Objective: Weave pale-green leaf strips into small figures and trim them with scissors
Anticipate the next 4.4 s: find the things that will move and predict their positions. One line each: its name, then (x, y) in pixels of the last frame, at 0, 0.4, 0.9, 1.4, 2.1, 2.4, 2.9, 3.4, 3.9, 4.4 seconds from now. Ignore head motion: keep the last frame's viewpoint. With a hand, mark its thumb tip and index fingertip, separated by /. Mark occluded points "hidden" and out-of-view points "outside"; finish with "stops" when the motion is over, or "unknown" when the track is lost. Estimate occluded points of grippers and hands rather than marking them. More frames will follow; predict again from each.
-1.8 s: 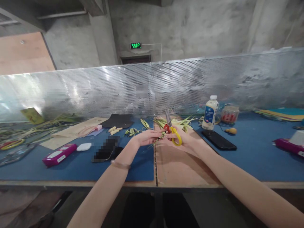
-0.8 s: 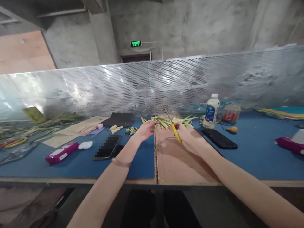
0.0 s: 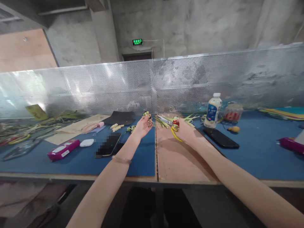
left hand: (147, 115)/(149, 114) (142, 114)/(144, 112) (142, 114)/(144, 112) (143, 114)/(145, 112) (142, 114)/(143, 112) (142, 114)/(144, 112) (145, 115)/(146, 112) stops
right hand: (172, 127)/(175, 123) (171, 129)/(173, 126) stops

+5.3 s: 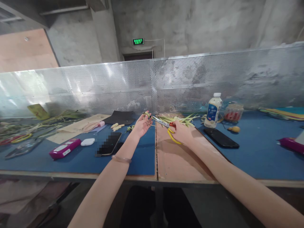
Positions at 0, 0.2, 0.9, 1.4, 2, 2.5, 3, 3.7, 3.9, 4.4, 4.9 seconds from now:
left hand: (148, 116)/(148, 112) (148, 116)/(148, 112) (148, 117)/(148, 112) (148, 116)/(148, 112) (146, 115)/(148, 113) (145, 114)/(148, 113) (142, 113)/(142, 110) (145, 114)/(145, 110) stops

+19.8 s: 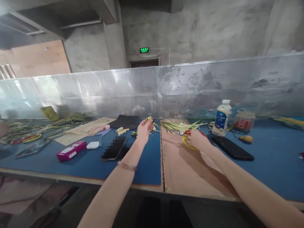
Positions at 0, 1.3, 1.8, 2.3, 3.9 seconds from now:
scissors with red and yellow handles: (186, 136) (176, 136) stops
right hand: (185, 136)/(187, 133) (177, 140)/(181, 135) stops

